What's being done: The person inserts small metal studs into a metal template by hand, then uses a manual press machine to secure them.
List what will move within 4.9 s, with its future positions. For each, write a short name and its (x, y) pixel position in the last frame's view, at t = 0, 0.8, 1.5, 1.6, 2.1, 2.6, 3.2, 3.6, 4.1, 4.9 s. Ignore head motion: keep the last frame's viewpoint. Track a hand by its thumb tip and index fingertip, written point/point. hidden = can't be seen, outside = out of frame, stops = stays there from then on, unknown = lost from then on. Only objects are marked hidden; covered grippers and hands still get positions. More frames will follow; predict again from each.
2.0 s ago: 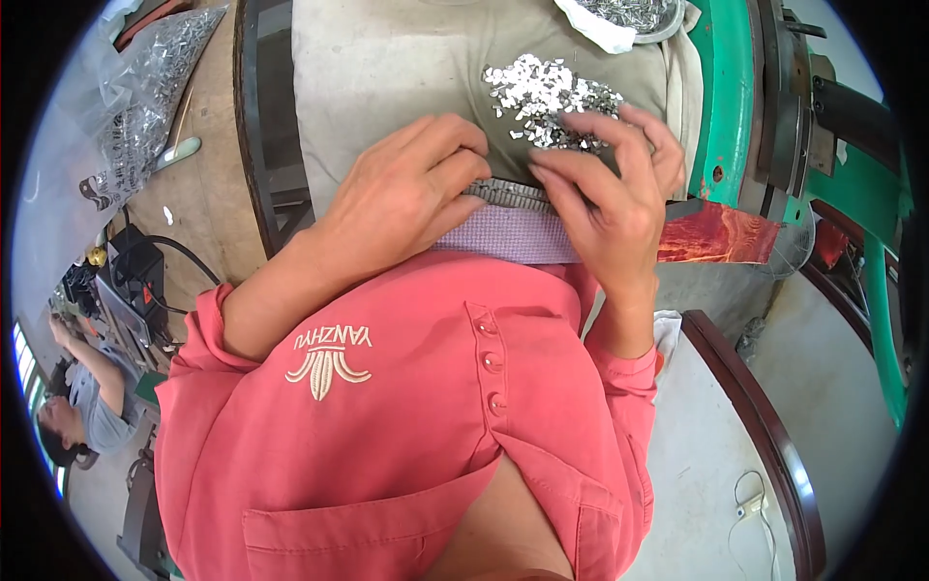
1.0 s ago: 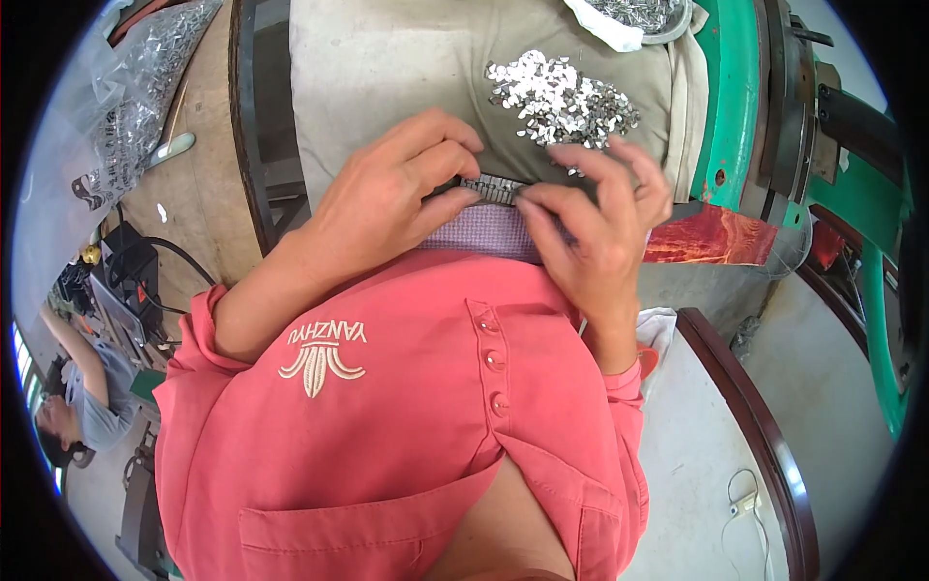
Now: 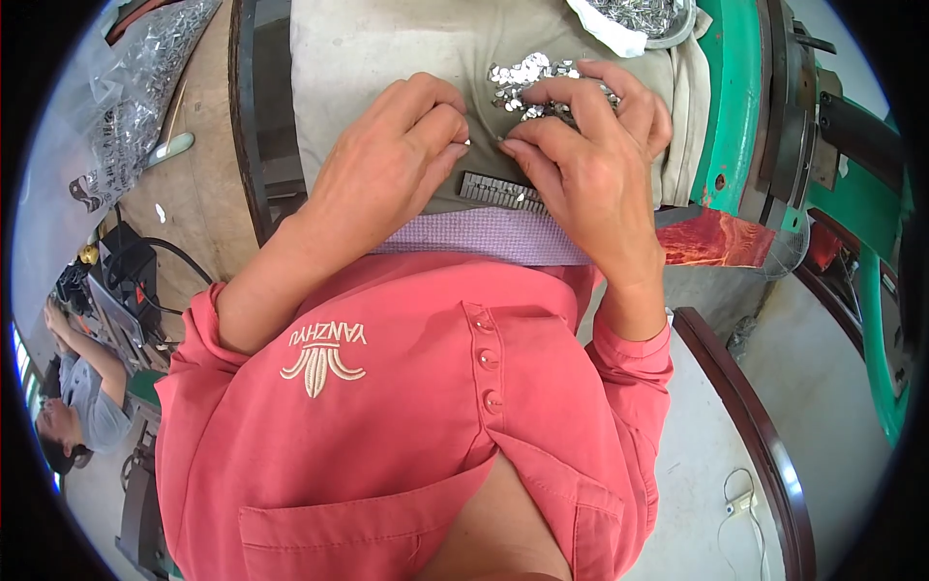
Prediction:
left hand: (454, 151)/(451, 133) (453, 148)/(452, 130) (447, 154)/(447, 138) (446, 156)/(447, 140) (443, 156)/(444, 143) (453, 196)/(459, 177) (456, 205)/(464, 173) (453, 203)/(461, 172) (473, 197)/(479, 181) (478, 204)/(485, 183)
right hand: (521, 144)/(529, 137) (540, 216)/(545, 208) (543, 152)/(545, 145) (552, 164)/(555, 159) (539, 211)/(548, 200) (524, 211)/(532, 201) (544, 170)/(546, 158) (543, 140)/(547, 132) (541, 134)/(546, 129) (545, 155)/(547, 152)

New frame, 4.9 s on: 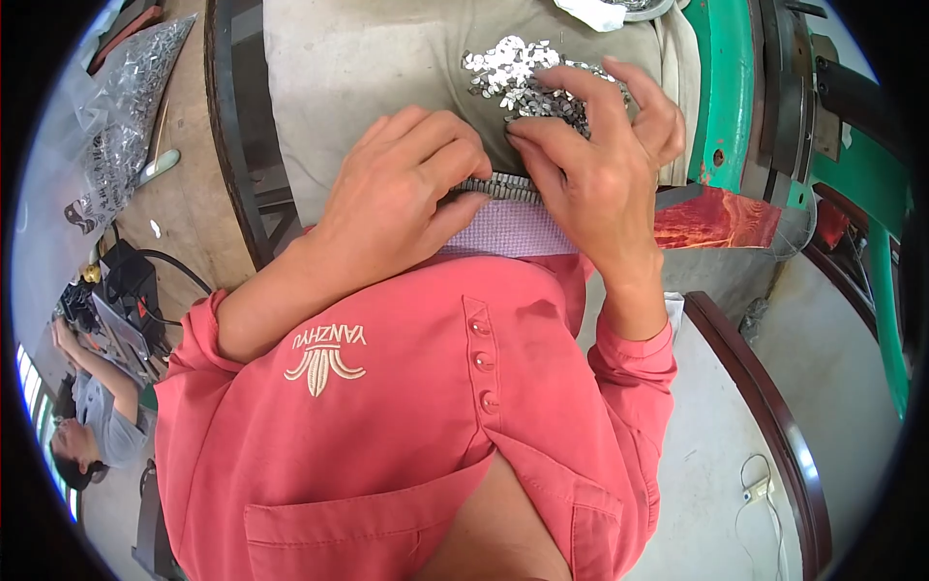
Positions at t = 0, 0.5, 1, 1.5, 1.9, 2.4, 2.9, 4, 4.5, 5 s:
slotted rectangular metal template: (498, 186) (512, 188) (505, 187) (508, 189) (532, 192) (496, 185) (496, 185) (534, 193) stops
left hand: (464, 197)/(468, 175) (480, 192)/(484, 177) (474, 196)/(478, 173) (486, 204)/(491, 176) (505, 203)/(506, 187) (442, 138)/(440, 126) (438, 143)/(443, 124) (504, 199)/(508, 182) (514, 210)/(519, 185) (508, 199)/(516, 180)
right hand: (530, 141)/(531, 138) (536, 166)/(542, 160) (539, 145)/(540, 139) (557, 169)/(562, 163) (553, 191)/(559, 181) (524, 140)/(531, 132) (559, 166)/(558, 156) (553, 156)/(554, 151) (557, 206)/(568, 202) (554, 204)/(562, 196)

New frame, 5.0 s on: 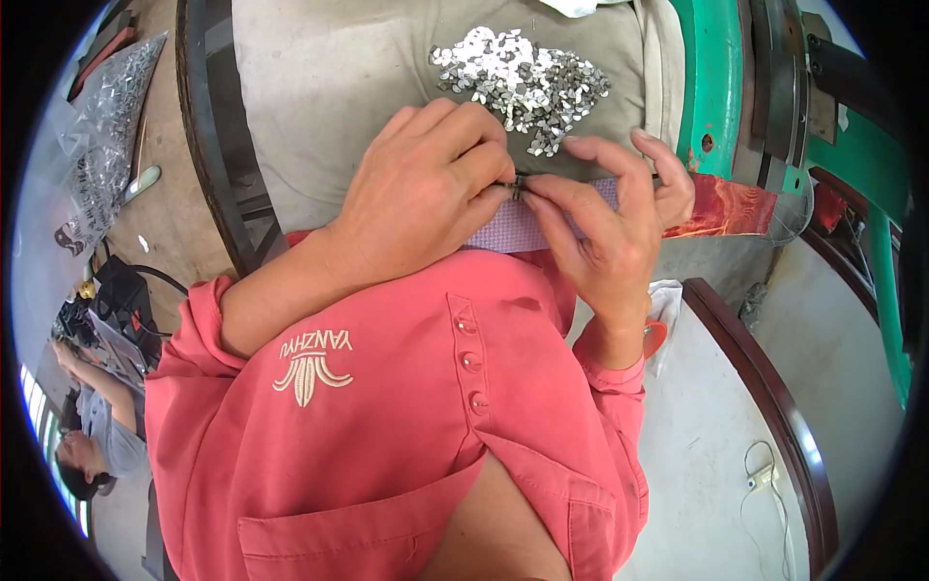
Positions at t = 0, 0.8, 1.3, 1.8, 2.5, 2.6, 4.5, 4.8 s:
slotted rectangular metal template: (514, 186) (500, 186) (529, 189) (502, 188) (504, 188) (501, 186) (491, 178) (487, 183)
left hand: (487, 194)/(493, 175) (484, 202)/(488, 178) (502, 199)/(504, 181) (493, 206)/(500, 178) (486, 207)/(500, 182) (486, 207)/(499, 179) (481, 221)/(515, 190) (446, 207)/(472, 166)
right hand: (536, 197)/(542, 189) (546, 195)/(551, 189) (558, 180)/(560, 174) (547, 161)/(542, 158) (554, 150)/(554, 146) (556, 151)/(557, 147) (546, 203)/(550, 197) (550, 206)/(552, 196)

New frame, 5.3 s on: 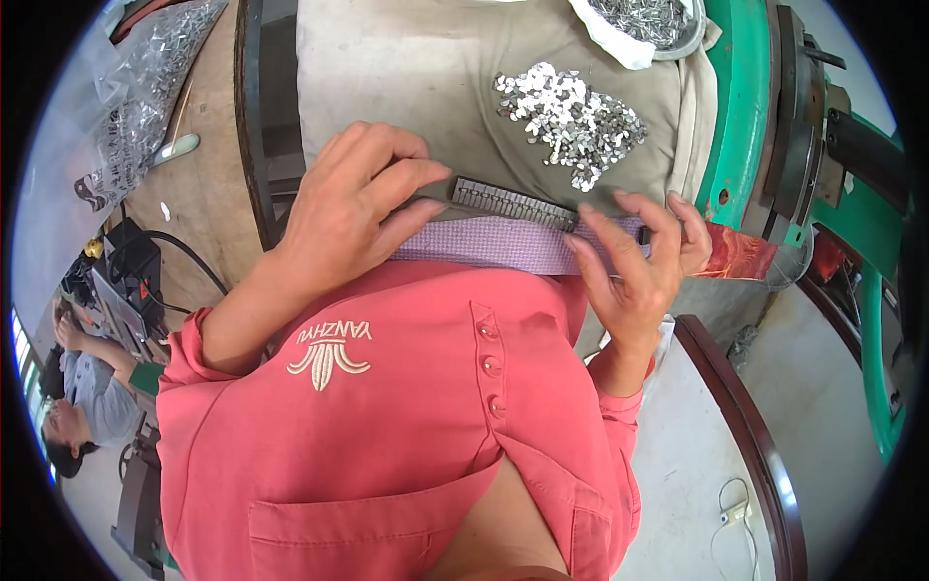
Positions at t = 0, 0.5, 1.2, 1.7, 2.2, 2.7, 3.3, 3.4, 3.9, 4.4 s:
left hand: (419, 207)/(434, 171) (440, 217)/(456, 181) (447, 217)/(459, 182) stops
right hand: (569, 239)/(580, 221) (566, 237)/(582, 219) (565, 238)/(584, 215) (532, 222)/(532, 220) (554, 171)/(551, 163) (567, 172)/(573, 165) (655, 228)/(675, 225) (651, 233)/(671, 229) (601, 236)/(616, 231) (527, 214)/(534, 208)

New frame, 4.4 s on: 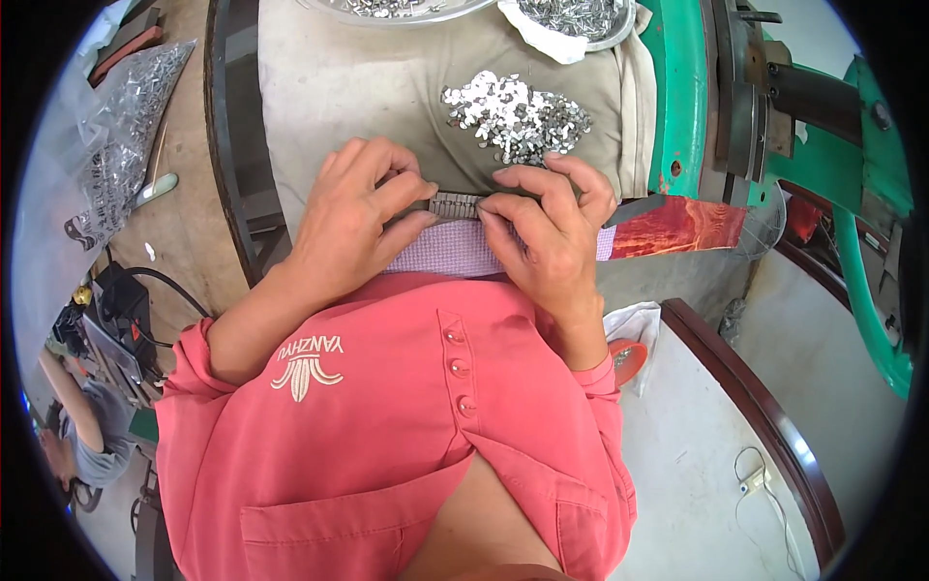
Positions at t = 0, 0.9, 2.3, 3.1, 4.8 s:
left hand: (415, 224)/(422, 192) (430, 223)/(436, 198) (433, 233)/(457, 209) (454, 214)/(451, 208) outside
right hand: (488, 216)/(493, 209) (552, 171)/(554, 159) outside (546, 17)/(548, 2) (707, 2)/outside

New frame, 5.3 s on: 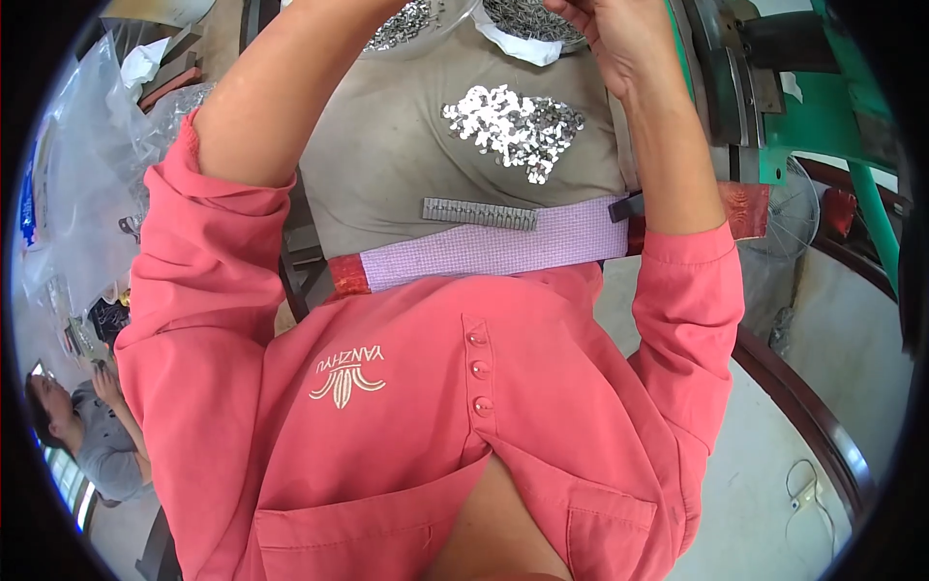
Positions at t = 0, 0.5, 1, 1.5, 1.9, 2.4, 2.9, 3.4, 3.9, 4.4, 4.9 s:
slotted rectangular metal template: (479, 214) (479, 214) (479, 214) (479, 214) (479, 214) (466, 216) (464, 214) (465, 214) (451, 215) stops
left hand: outside outside outside outside (406, 187)/(418, 157) (424, 233)/(422, 201) (422, 233)/(412, 203) stops
right hand: outside outside outside outside (510, 86)/(518, 83) (456, 187)/(458, 181) (463, 185)/(459, 178) (470, 182)/(467, 173) (445, 198)/(453, 190) (439, 206)/(449, 195) (444, 207)/(450, 195)

